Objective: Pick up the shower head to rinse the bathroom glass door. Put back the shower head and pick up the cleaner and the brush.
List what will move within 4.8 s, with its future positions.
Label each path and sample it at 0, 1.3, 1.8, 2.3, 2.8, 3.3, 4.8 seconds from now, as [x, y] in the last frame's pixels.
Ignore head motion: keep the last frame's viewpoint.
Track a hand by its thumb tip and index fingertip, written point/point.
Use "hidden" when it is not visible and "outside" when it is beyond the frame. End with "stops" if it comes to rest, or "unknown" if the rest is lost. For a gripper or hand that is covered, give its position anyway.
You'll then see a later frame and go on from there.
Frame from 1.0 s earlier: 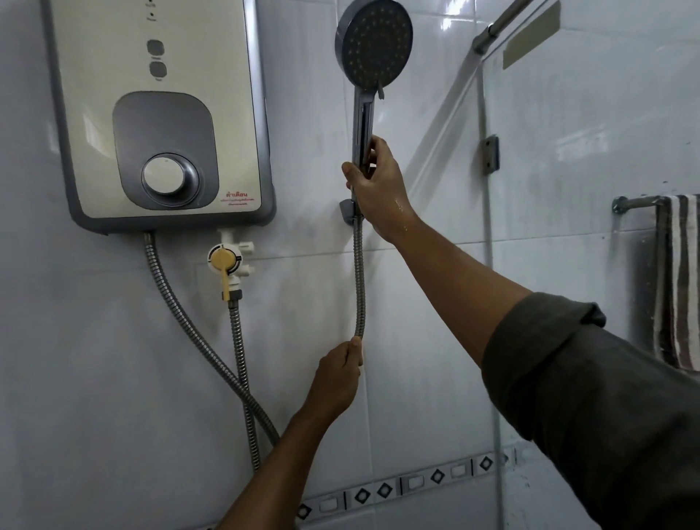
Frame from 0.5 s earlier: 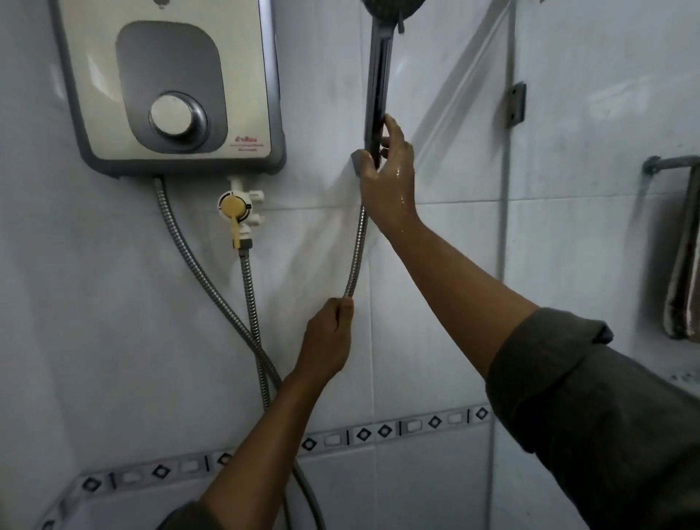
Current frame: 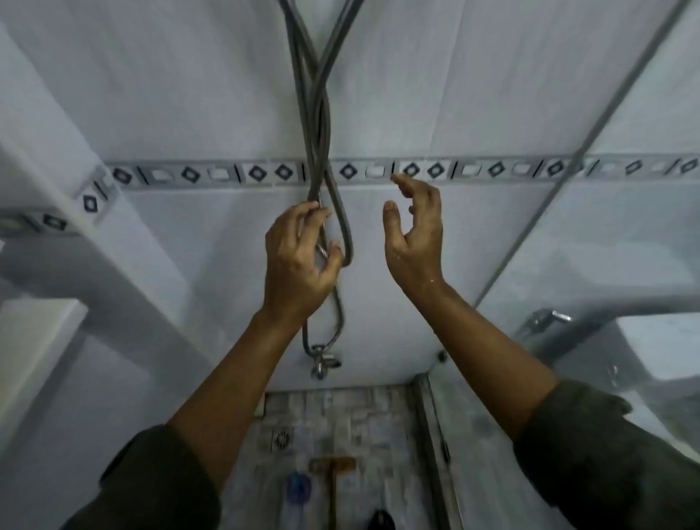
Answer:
purple spray bottle with blue nozzle: [299, 488] [297, 494] [289, 498] [222, 529] outside hidden hidden
wooden scrub brush: [332, 474] [328, 485] [325, 480] [275, 490] outside hidden hidden
left hand: [329, 251]/[322, 222] [304, 499]/[290, 492] [288, 498]/[290, 505] [219, 527]/outside outside unknown
right hand: [387, 220]/[392, 194] [333, 519]/[329, 511] [331, 502]/[327, 497] [282, 489]/[282, 479] outside unknown

